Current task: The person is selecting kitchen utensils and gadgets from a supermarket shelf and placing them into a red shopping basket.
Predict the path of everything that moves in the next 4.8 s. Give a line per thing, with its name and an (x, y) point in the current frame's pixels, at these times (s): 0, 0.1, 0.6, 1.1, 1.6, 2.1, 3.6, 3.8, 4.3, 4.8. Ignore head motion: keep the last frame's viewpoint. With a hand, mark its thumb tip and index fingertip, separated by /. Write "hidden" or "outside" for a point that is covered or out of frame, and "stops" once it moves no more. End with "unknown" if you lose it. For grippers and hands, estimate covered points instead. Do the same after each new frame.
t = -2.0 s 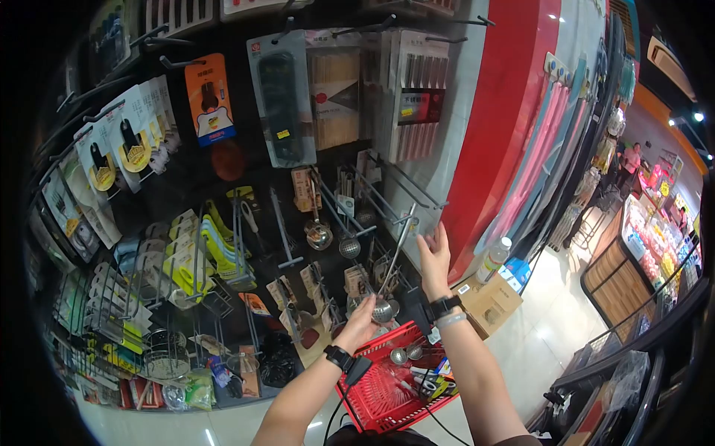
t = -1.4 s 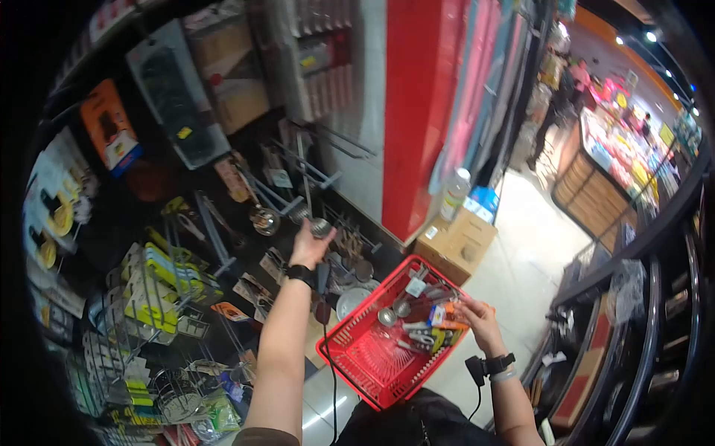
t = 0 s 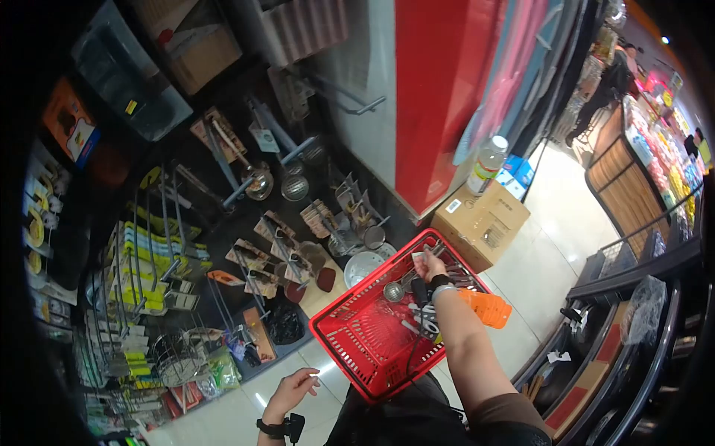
steel skimmer ladle: (402, 284) (402, 284) (404, 282) (406, 317) (366, 322) (300, 292) (288, 168) (294, 191) (276, 191) (276, 191)
steel skimmer ladle: (419, 283) (417, 282) (412, 277) (415, 339) (394, 383) (406, 397) (437, 377) (439, 376) (417, 363) (397, 387)
left hand: (316, 381)/(320, 374) (317, 385)/(321, 378) (331, 378)/(336, 370) (367, 341)/(364, 324) (367, 323)/(366, 325) (315, 276)/(313, 283) (294, 164)/(296, 164) (323, 206)/(323, 202) (406, 346)/(403, 333) (396, 347)/(401, 340)
right hand: (429, 245)/(425, 252) (429, 243)/(427, 252) (404, 269)/(405, 268) (395, 304)/(398, 297) (393, 328)/(393, 315) (447, 333)/(444, 321) (459, 335)/(459, 327) (456, 326)/(459, 315) (428, 321)/(427, 311) (442, 327)/(423, 309)

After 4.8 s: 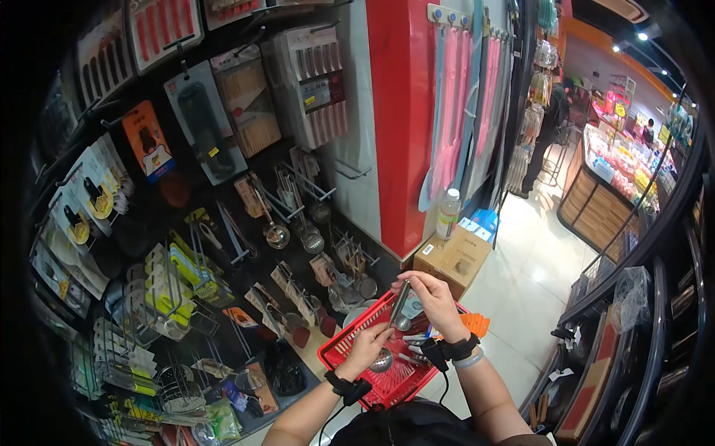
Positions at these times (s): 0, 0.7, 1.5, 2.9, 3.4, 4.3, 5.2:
steel skimmer ladle: (392, 323) (365, 255) (331, 211) (308, 226) stops
steel skimmer ladle: hidden (416, 315) (416, 315) (416, 315) (416, 315) (419, 307) (395, 323)
left hand: (390, 331)/(394, 328) (367, 244)/(373, 248) (329, 206)/(333, 207) (333, 356)/(337, 354) (343, 373)/(345, 369) (338, 384)/(339, 381) (379, 336)/(372, 318)
right hand: (412, 279)/(400, 276) (440, 295)/(434, 288) (464, 326)/(462, 319) (435, 295)/(441, 290) (439, 299)/(443, 294) (442, 296)/(444, 299) (404, 311)/(402, 307)

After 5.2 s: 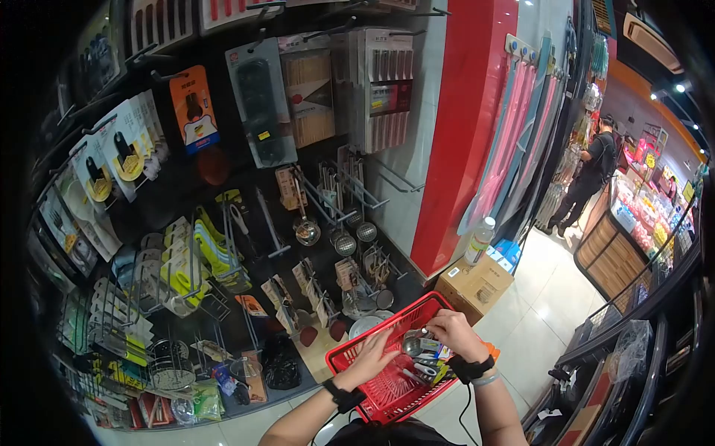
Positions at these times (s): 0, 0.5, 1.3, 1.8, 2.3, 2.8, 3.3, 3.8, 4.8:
steel skimmer ladle: (419, 340) (408, 363) (375, 279) (367, 253) (346, 228) (350, 236) (350, 236) (350, 236) hidden
steel skimmer ladle: (422, 340) (413, 362) (435, 357) (435, 368) (436, 368) (407, 352) (398, 286) (392, 251) (363, 219)
left hand: (400, 350)/(397, 331) (413, 356)/(415, 344) (381, 242)/(377, 246) (364, 211)/(360, 216) (348, 211)/(346, 209) (424, 352)/(427, 341) (408, 235)/(403, 244) (398, 206)/(393, 212) (385, 258)/(381, 263)
right hand: (432, 329)/(431, 326) (424, 350)/(421, 345) (473, 352)/(473, 346) (461, 361)/(461, 355) (450, 355)/(451, 351) (434, 330)/(432, 325) (450, 330)/(452, 315) (450, 353)/(450, 345) (471, 335)/(471, 334)

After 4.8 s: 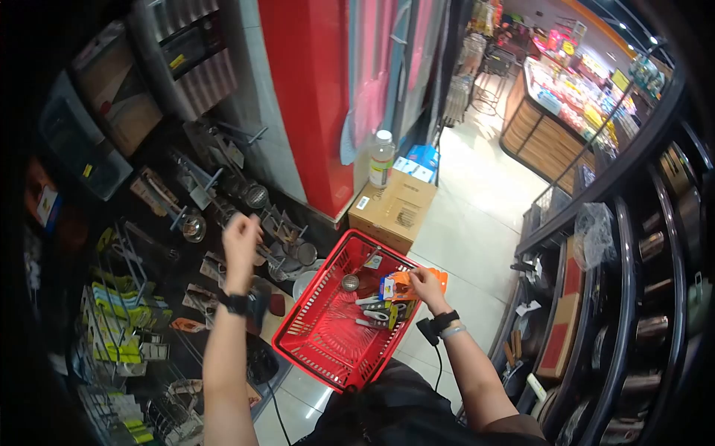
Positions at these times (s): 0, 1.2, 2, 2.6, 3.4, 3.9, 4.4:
steel skimmer ladle: (360, 272) (311, 299) (283, 279) (252, 241) (231, 215) (239, 222) (239, 222)
spatula on orange card: hidden hidden hidden hidden (410, 290) (410, 290) (380, 291)
left hand: (266, 231)/(264, 238) (330, 307)/(318, 290) (277, 269)/(279, 264) (235, 224)/(240, 225) (222, 222)/(227, 220) (306, 353)/(304, 348) (312, 370)/(309, 365)
right hand: (409, 272)/(409, 270) (341, 284)/(340, 278) (257, 228)/(251, 214) (241, 214)/(249, 169) (449, 289)/(448, 293) (423, 295)/(437, 289) (396, 282)/(403, 278)

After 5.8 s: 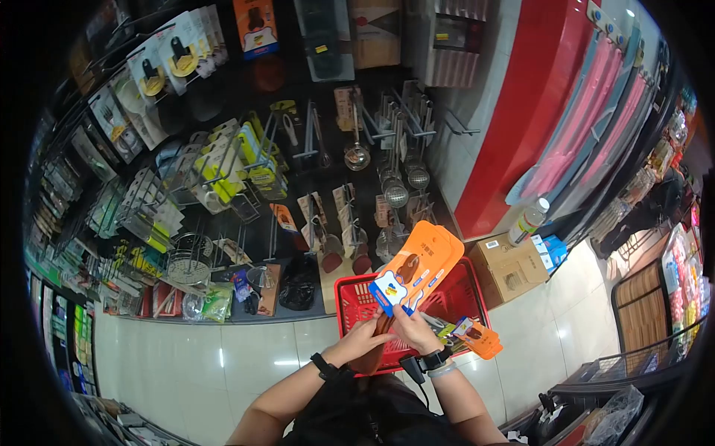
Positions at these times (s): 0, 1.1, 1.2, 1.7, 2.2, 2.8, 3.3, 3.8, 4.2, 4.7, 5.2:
spatula on orange card: (400, 284) (230, 279) (224, 281) (261, 286) (273, 265) (272, 262) (270, 249) (283, 225) stops
spatula on orange card: (413, 283) (274, 288) (272, 283) (369, 272) (371, 270) (368, 271) (366, 274) (329, 269) (286, 270) (269, 289) (281, 271)
spatula on orange card: (428, 279) (299, 287) (303, 290) (397, 294) (401, 296) (398, 292) (397, 296) (361, 286) (320, 279) (331, 282) (331, 287)
left hand: (387, 335)/(380, 323) (226, 272)/(225, 272) (218, 272)/(219, 273) (264, 282)/(265, 286) (273, 260)/(274, 264) (270, 260)/(272, 263) (268, 245)/(269, 249) (276, 241)/(280, 238) (266, 276)/(271, 272) (263, 283)/(266, 285) (275, 267)/(275, 270)
right hand: (393, 310)/(383, 302) (265, 314)/(273, 302) (270, 313)/(277, 302) (344, 295)/(355, 290) (350, 293)/(356, 289) (348, 294)/(352, 290) (346, 299)/(353, 292) (321, 295)/(325, 291) (288, 295)/(290, 290) (309, 297)/(311, 296) (307, 307)/(315, 298)

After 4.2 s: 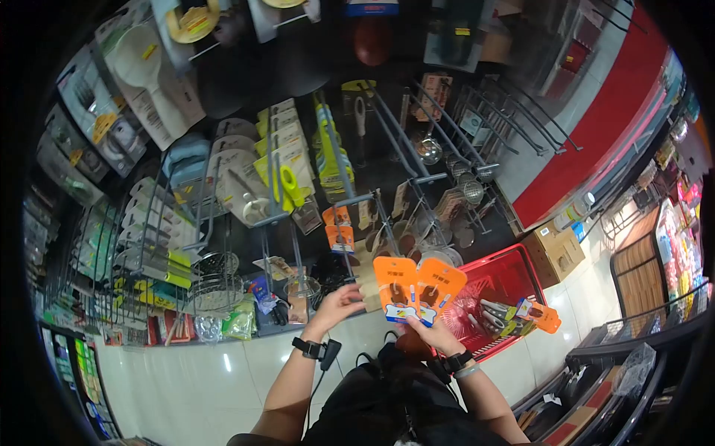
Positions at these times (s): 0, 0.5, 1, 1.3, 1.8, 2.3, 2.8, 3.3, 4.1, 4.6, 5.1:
spatula on orange card: (398, 291) (360, 312) (356, 284) (352, 278) (348, 244) stops
spatula on orange card: (433, 292) (436, 292) (437, 297) (441, 297) (428, 312) (388, 316) (358, 296) (351, 280) (352, 248) stops
left hand: (366, 302)/(368, 294) (348, 307)/(351, 306) (347, 280)/(345, 283) (344, 277)/(344, 279) (337, 245)/(340, 250) (376, 315)/(381, 301) (349, 288)/(349, 290) (343, 276)/(345, 275) (350, 283)/(349, 280) (326, 346)/(327, 350) (319, 368)/(319, 371)
right hand: (408, 319)/(402, 311) (422, 314)/(418, 311) (424, 326)/(422, 313) (430, 322)/(426, 316) (422, 330)/(419, 331) (392, 340)/(392, 337) (405, 340)/(403, 323) (418, 340)/(415, 328) (457, 338)/(456, 328) (537, 348)/(535, 348) (548, 323)/(547, 326)

